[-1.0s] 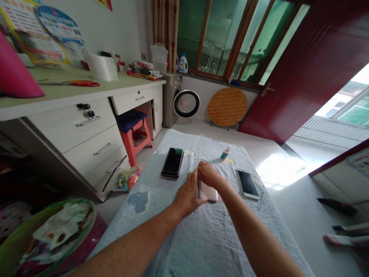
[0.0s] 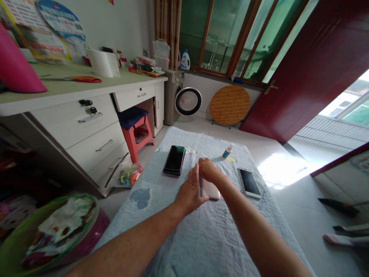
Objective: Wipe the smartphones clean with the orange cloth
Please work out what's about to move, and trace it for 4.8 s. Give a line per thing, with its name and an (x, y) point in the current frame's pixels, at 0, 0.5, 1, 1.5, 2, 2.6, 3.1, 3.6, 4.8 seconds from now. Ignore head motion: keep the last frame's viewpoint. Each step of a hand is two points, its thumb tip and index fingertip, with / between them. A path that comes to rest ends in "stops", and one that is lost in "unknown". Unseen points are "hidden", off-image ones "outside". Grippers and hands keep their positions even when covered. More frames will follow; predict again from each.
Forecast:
small orange cloth: (200, 165) (203, 167) (205, 170) (208, 182) (212, 191) (210, 199) (205, 198) (211, 199) (210, 193)
left hand: (207, 198)/(197, 164) (203, 195)/(197, 164) (208, 197)/(200, 166) (206, 198)/(202, 168) (202, 196)/(208, 185) (201, 191)/(209, 189) (203, 191)/(209, 187) (201, 190)/(209, 189) (206, 197)/(209, 187)
right hand: (198, 170)/(199, 174) (202, 193)/(199, 198) (207, 168)/(203, 170) (208, 183)/(204, 183) (212, 192)/(210, 195) (211, 197)/(207, 198) (205, 196)/(203, 196) (211, 196)/(209, 197) (209, 194)/(207, 193)

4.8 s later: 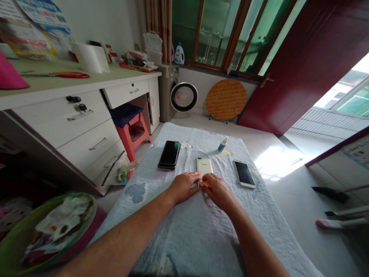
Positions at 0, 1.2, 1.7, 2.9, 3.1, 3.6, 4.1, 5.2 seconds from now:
small orange cloth: (205, 185) (203, 192) (208, 190) (208, 177) (202, 182) (213, 186) (211, 172) (208, 168)
right hand: (205, 186)/(202, 185) (204, 190)/(201, 190) (209, 188)/(207, 188) (207, 176)/(205, 178) (202, 181)/(198, 184) (213, 187)/(209, 188) (212, 172)/(208, 173) (208, 170)/(205, 169)

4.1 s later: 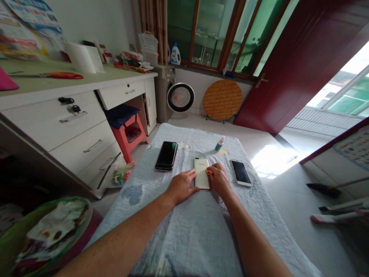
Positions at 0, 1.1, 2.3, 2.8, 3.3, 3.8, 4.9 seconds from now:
small orange cloth: (209, 172) (205, 168) (199, 167) (201, 165) (200, 168) (201, 163) (200, 164)
left hand: (200, 190)/(199, 174) (202, 189)/(200, 178) stops
right hand: (209, 172)/(205, 172) (205, 170)/(202, 169) (199, 170)/(196, 173) (201, 166)/(198, 169) (200, 169)/(197, 173) (200, 165)/(197, 166) (202, 167)/(199, 166)

